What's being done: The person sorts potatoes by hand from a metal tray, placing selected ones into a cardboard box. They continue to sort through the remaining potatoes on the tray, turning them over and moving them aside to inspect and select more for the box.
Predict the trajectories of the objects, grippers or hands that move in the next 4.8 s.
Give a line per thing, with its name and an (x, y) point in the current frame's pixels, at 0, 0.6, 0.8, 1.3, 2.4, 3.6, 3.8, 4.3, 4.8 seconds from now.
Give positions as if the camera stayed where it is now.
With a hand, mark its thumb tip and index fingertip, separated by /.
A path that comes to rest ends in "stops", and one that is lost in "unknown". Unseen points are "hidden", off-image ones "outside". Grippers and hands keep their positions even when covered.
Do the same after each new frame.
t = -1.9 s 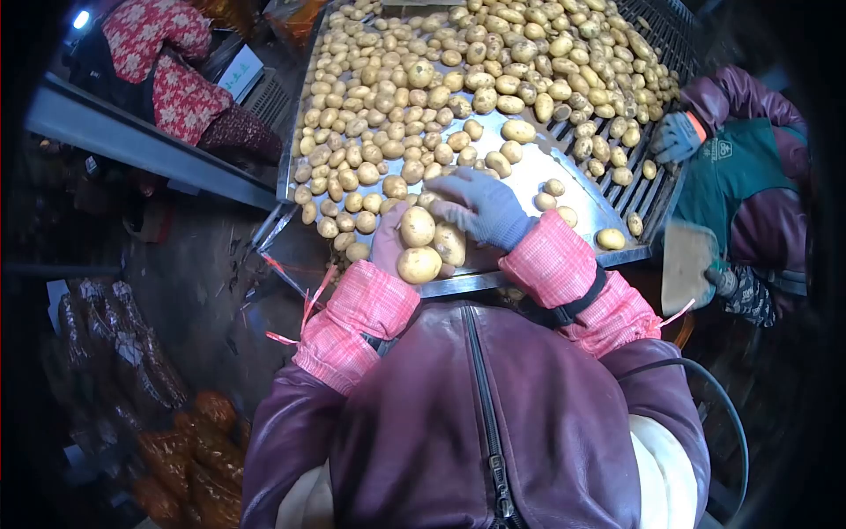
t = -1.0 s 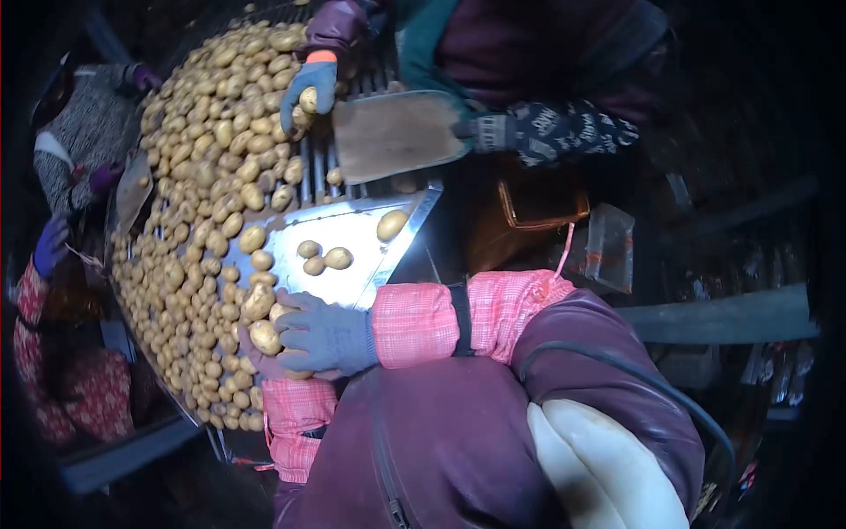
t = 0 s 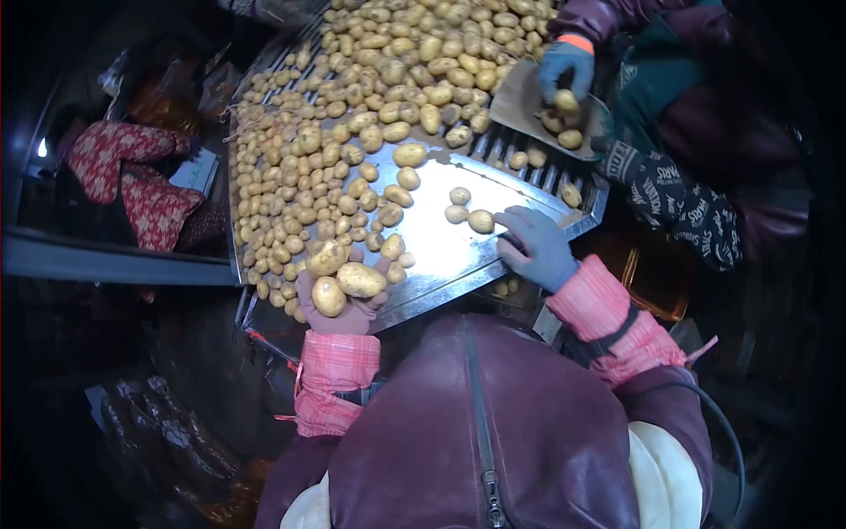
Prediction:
first handful of large yellow potatoes: (340, 278) (311, 315) (310, 314) (312, 317) (321, 446) hidden hidden hidden hidden
oblong yellow potato: hidden hidden hidden (355, 161) (315, 418) hidden hidden hidden hidden
left hand: (295, 274)/(338, 242) (278, 307)/(310, 287) (277, 307)/(309, 286) (280, 315)/(307, 288) (303, 456)/(305, 431) (279, 413)/(279, 399) (296, 368)/(297, 350) (324, 321)/(324, 306) (294, 283)/(308, 270)
right hand: (505, 241)/(501, 216) (387, 192)/(393, 167) (373, 184)/(383, 162) (356, 169)/(355, 152) (296, 422)/(303, 416) (366, 337)/(357, 323) (453, 241)/(455, 218) (385, 227)/(375, 201) (335, 192)/(322, 175)

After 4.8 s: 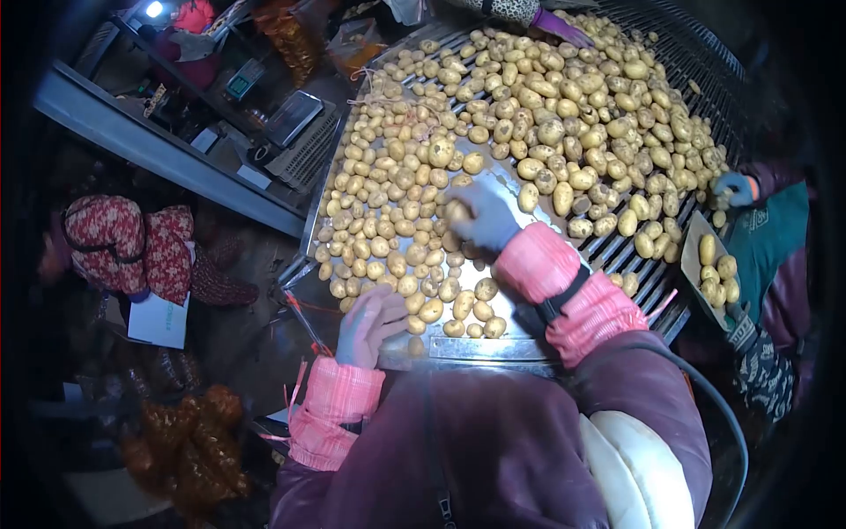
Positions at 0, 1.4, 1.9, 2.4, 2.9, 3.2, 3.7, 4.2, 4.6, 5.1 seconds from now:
second handful of large yellow potatoes: (457, 213) (387, 297) (378, 289) (375, 295) (385, 303) (380, 318) (379, 339) (387, 331) stops
long yellow potato: hidden hidden hidden hidden hidden (475, 255) (475, 255) (526, 264) hidden hidden
left hand: (373, 300)/(389, 289) (373, 261)/(409, 265) (361, 252)/(403, 254) (357, 262)/(399, 261) (363, 266)/(402, 270) (359, 277)/(393, 290) (364, 305)/(402, 289) (363, 297)/(402, 290) (369, 296)/(401, 290) (360, 296)/(399, 287)
right hand: (452, 226)/(446, 201) (520, 233)/(519, 212) (479, 229)/(477, 211) (517, 185)/(518, 170) (497, 243)/(499, 228) (473, 260)/(475, 244) (406, 304)/(401, 273) (533, 252)/(529, 233) (530, 301)/(520, 281) (494, 233)/(502, 209)

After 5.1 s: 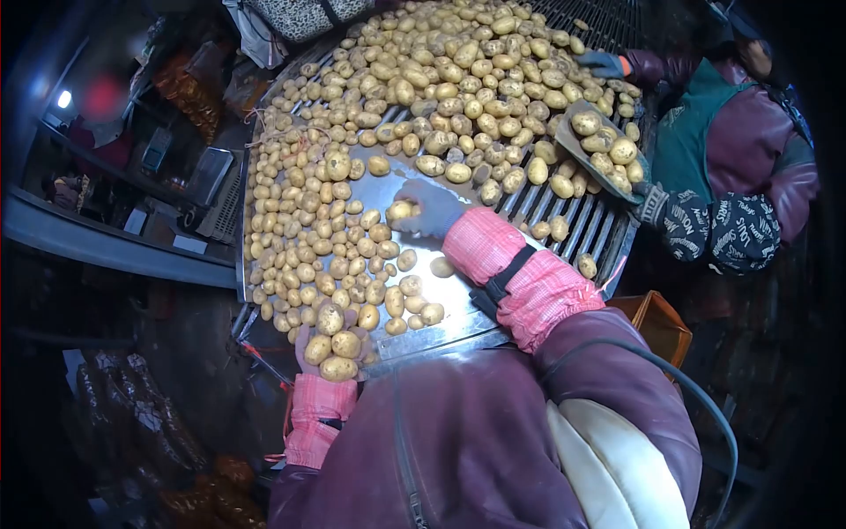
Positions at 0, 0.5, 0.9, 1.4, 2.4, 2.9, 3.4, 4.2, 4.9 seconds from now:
second handful of large yellow potatoes: (333, 345) (334, 346) (333, 346) (333, 343) (315, 439) outside hidden hidden hidden
pair of yellow potatoes: hidden hidden hidden (419, 172) (318, 420) (279, 521) hidden hidden hidden
left hand: (298, 323)/(330, 303) (299, 326)/(332, 303) (298, 326)/(334, 305) (302, 316)/(334, 303) (285, 430)/(301, 412) outside/(282, 523) outside/(300, 517) (329, 339)/(344, 337) (350, 323)/(345, 314)
right hand: (400, 225)/(402, 200) (500, 147)/(501, 142) (464, 216)/(466, 194) (419, 183)/(418, 169) (302, 422)/(305, 414) (263, 527)/(268, 517) (277, 479)/(272, 469) (471, 247)/(467, 221) (427, 211)/(418, 193)

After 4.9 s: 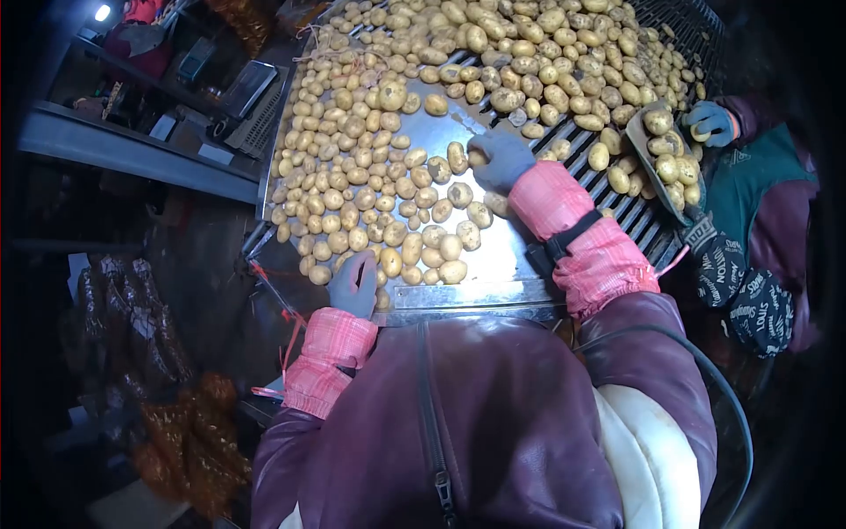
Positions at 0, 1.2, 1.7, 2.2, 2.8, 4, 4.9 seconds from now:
third handful of large yellow potatoes: hidden hidden (374, 288) (375, 275) (378, 271) (380, 274) (374, 278)
left hand: (372, 264)/(368, 253) (400, 238)/(404, 209) (363, 250)/(396, 256) (344, 233)/(393, 233) (359, 233)/(398, 251) (365, 236)/(402, 254) (368, 235)/(403, 232)
right hand: (479, 164)/(473, 143) (483, 237)/(481, 206) (443, 283)/(439, 265) (486, 190)/(492, 165) (524, 110)/(529, 87) (504, 137)/(504, 121) (422, 209)/(421, 190)

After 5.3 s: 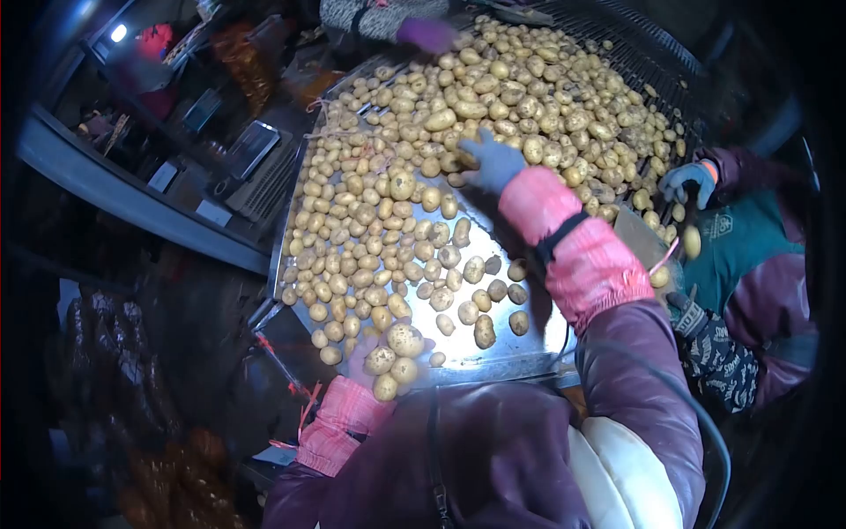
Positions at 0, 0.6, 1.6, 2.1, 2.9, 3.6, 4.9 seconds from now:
third handful of large yellow potatoes: (394, 361) (385, 353) (401, 365) (400, 363) (359, 437) outside hidden
small handful of yellow potatoes: hidden (474, 197) (581, 433) (662, 284) (428, 421) (282, 521) hidden
left hand: (398, 336)/(412, 325) (391, 338)/(400, 324) (383, 335)/(425, 341) (383, 336)/(419, 337) (328, 417)/(368, 407) outside (359, 421)/(356, 407)
right hand: (466, 181)/(460, 147) (465, 195)/(458, 175) (602, 425)/(585, 403) (669, 267)/(666, 270) (422, 407)/(412, 403) (275, 521)/(268, 515) (451, 400)/(447, 382)

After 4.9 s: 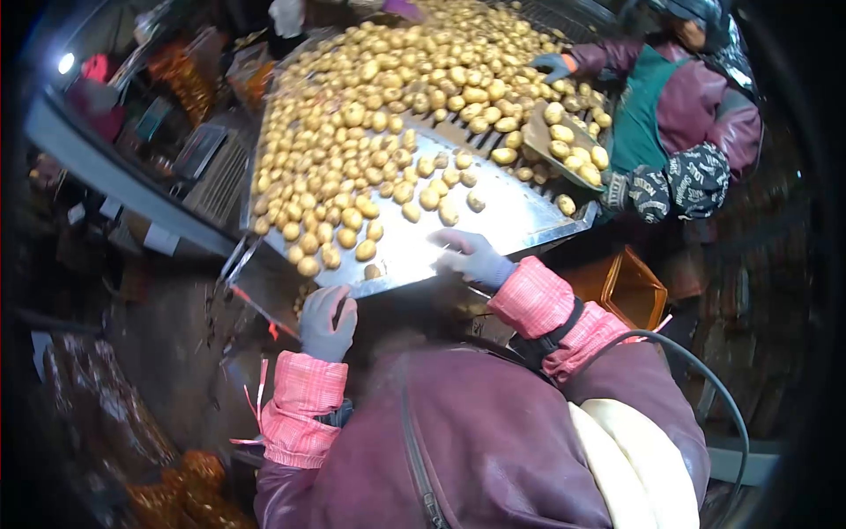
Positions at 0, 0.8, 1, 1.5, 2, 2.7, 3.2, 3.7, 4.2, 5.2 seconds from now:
pile of small yellow potatoes: (317, 185) (317, 185) (317, 185) (312, 177) (315, 190) (305, 195) (326, 189) (330, 223) (327, 268) (297, 242)
left hand: (350, 306)/(344, 289) (381, 263)/(368, 251) (379, 264)/(365, 253) (374, 207)/(359, 180) (346, 219)/(332, 200) (285, 257)/(273, 241) (311, 141)/(299, 127) (323, 180)/(314, 163) (301, 254)/(293, 231) (351, 254)/(346, 243)
right hand: (436, 255)/(427, 245) (471, 153)/(476, 134) (480, 142)/(490, 119) (463, 169)/(464, 139) (395, 225)/(388, 182) (332, 202)/(321, 186) (361, 165)/(359, 130) (348, 184)/(337, 156) (325, 248)/(305, 223) (440, 238)/(432, 212)

